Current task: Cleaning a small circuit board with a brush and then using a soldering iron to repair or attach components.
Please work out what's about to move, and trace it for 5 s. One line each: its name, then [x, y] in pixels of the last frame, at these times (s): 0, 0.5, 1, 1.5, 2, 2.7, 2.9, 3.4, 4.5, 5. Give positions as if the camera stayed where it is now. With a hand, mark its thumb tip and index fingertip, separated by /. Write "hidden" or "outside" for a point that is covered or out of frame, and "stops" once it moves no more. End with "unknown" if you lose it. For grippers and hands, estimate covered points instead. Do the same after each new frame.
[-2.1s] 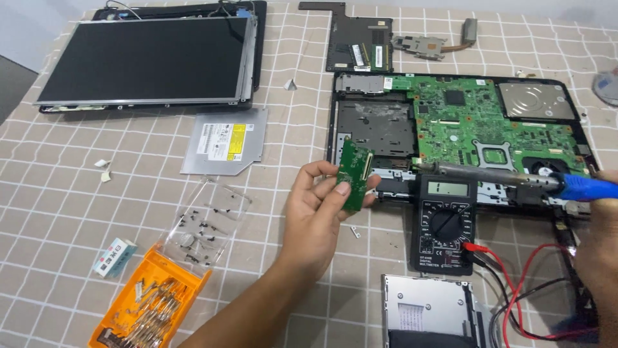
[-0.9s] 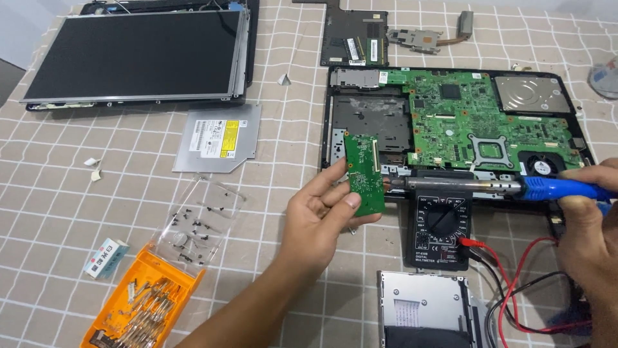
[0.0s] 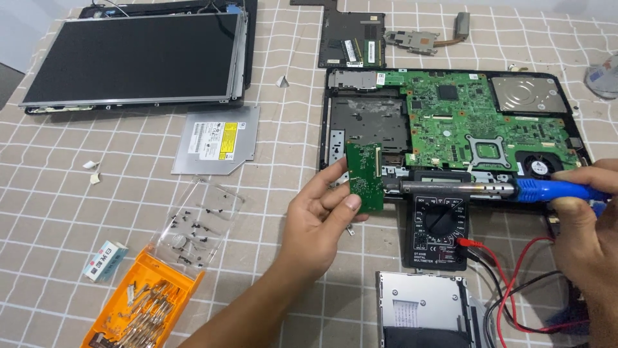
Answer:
small green circuit board: [365, 178] [366, 178] [366, 180] [367, 183] [368, 184] [369, 192] [367, 190] [370, 193] stops
blue-handled soldering iron: [515, 189] [514, 189] [513, 189] [509, 187] [506, 186] [502, 187] [504, 187] [504, 189] stops
left hand: [356, 201]/[345, 158] [356, 202]/[349, 160] [355, 205]/[348, 161] [358, 208]/[352, 165] [359, 209]/[352, 167] [360, 202]/[352, 175] [360, 199]/[353, 177] stops
right hand: [570, 195]/[564, 175] [568, 193]/[562, 175] [566, 189]/[564, 173] [555, 185]/[561, 170] [547, 188]/[558, 168] [549, 185]/[550, 163] [550, 187]/[559, 168] [549, 180]/[555, 172] [555, 181]/[562, 177] [557, 181]/[561, 177]

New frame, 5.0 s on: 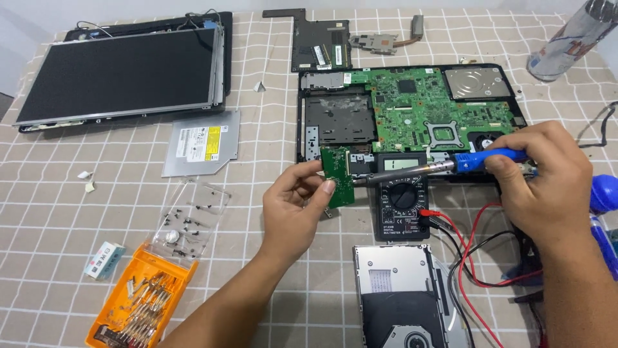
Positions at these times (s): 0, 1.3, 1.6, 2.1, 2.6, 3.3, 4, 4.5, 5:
small green circuit board: [338, 177] [362, 211] [370, 224] [357, 233] [350, 238] [340, 191] [323, 191] [339, 208] [339, 205]
blue-handled soldering iron: [454, 163] [475, 170] [484, 175] [501, 182] [513, 198] [505, 186] [498, 187] [493, 189] [488, 190]
left hand: [330, 186]/[324, 165] [345, 213]/[347, 206] [350, 231]/[355, 225] [362, 243]/[357, 250] [346, 256]/[350, 267] [330, 198]/[318, 172] [327, 195]/[323, 182] [328, 209]/[325, 218] [317, 201]/[335, 221]
right hand: [489, 151]/[494, 148] [520, 166]/[510, 149] [534, 172]/[520, 152] [552, 183]/[537, 156] [546, 176]/[540, 176] [558, 191]/[529, 171] [549, 186]/[530, 171] [549, 196]/[530, 170] [542, 194]/[532, 171]

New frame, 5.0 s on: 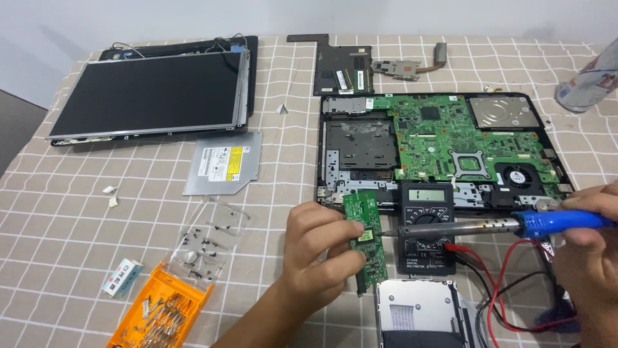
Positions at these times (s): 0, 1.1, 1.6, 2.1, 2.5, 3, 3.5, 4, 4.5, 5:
small green circuit board: [366, 239] [356, 210] [355, 209] [364, 212] [358, 217] [338, 208] [330, 206] [329, 206] stops
blue-handled soldering iron: [519, 225] [478, 217] [475, 219] [553, 190] outside outside outside outside outside outside
left hand: [343, 232]/[362, 256] [359, 218]/[356, 217] [356, 214]/[353, 216] [357, 217]/[356, 220] [343, 219]/[355, 212] [348, 223]/[345, 199] [331, 218]/[339, 197] [332, 217]/[337, 197] [329, 225]/[338, 200] [328, 227]/[340, 203]
right hand: [584, 236]/[568, 207] [516, 226]/[536, 204] [514, 235]/[545, 205] outside outside outside outside outside outside outside

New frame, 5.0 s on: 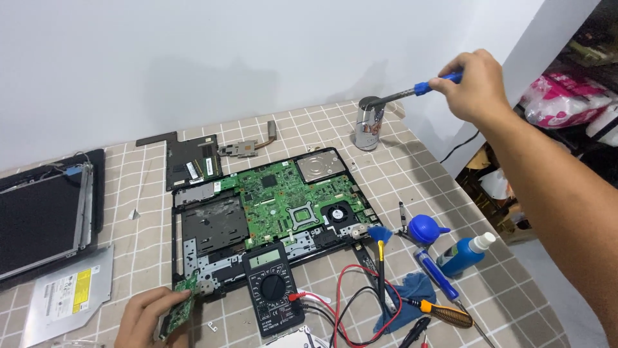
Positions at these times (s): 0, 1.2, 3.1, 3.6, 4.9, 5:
small green circuit board: [179, 305] outside stops
blue-handled soldering iron: [415, 90] [449, 108] hidden [444, 116] [418, 107] [418, 105]
left hand: [185, 321]/[189, 293] [159, 331]/[159, 328] [180, 326]/[165, 328] [175, 323]/[160, 325] [173, 325]/[165, 327] [174, 325]/[169, 328]
right hand: [430, 79]/[441, 78] [471, 110]/[476, 114] unknown

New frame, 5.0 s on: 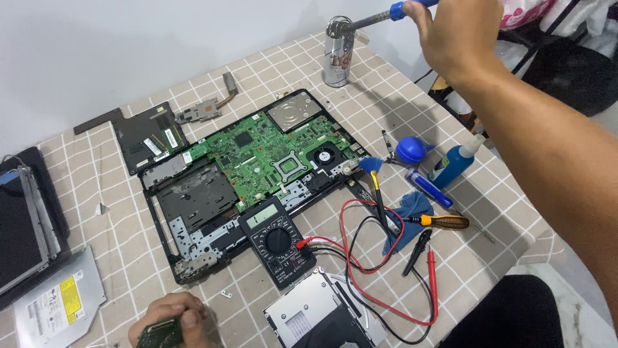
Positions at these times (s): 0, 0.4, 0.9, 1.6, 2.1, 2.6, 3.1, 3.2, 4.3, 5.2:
blue-handled soldering iron: [391, 13] [382, 26] [382, 32] [375, 30] [376, 33] [370, 34] [366, 36] [367, 35] [359, 27] [379, 26]
coiled wire soldering iron holder: [339, 27] [339, 27] [339, 27] [339, 27] [339, 27] [339, 27] [339, 27] [339, 27] [339, 27] [329, 3]
left hand: [190, 300]/[185, 305] [190, 299]/[184, 304] [193, 303]/[185, 303] [179, 302]/[164, 305] [185, 300]/[168, 305] [185, 299]/[170, 305] [183, 301]/[167, 306] [184, 300]/[168, 305] [188, 300]/[175, 307] [189, 298]/[182, 303]
right hand: [407, 5]/outside [395, 21]/[416, 15] [437, 43]/[432, 43] [407, 39]/[416, 36] [405, 47]/[414, 40] [396, 43]/[402, 41] [390, 44]/[401, 41] [391, 46]/[400, 47] [380, 33]/[386, 36] [408, 32]/[391, 52]

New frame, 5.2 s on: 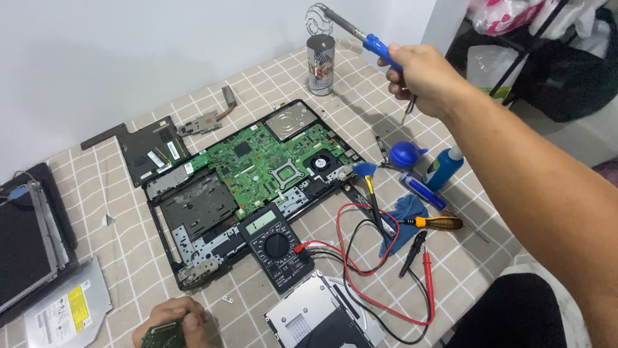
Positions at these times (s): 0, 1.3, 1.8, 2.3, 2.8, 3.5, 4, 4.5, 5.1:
small green circuit board: [163, 336] [162, 338] [162, 341] outside [268, 275] [298, 265] [278, 254] [284, 257] [335, 230]
blue-handled soldering iron: [367, 41] [369, 51] [386, 65] [396, 128] [402, 143] [413, 155] [385, 175] [382, 185] [367, 185]
coiled wire soldering iron holder: [319, 21] [325, 51] [319, 70] [322, 170] [328, 206] [340, 213] [317, 228] [320, 236] [322, 202]
left hand: [193, 305]/[186, 310] [191, 304]/[178, 312] [194, 306]/[180, 312] [231, 311]/[222, 329] [359, 287]/[279, 217] [369, 273]/[306, 222] [336, 268]/[293, 219] [335, 260]/[295, 235] [334, 233]/[313, 230]
right hand: [395, 45]/[380, 64] [390, 55]/[395, 53] [418, 65]/[414, 63] [427, 119]/[418, 114] [437, 126]/[424, 124] [455, 142]/[443, 134] [425, 165]/[411, 151] [426, 173]/[411, 162] [403, 178]/[394, 165]

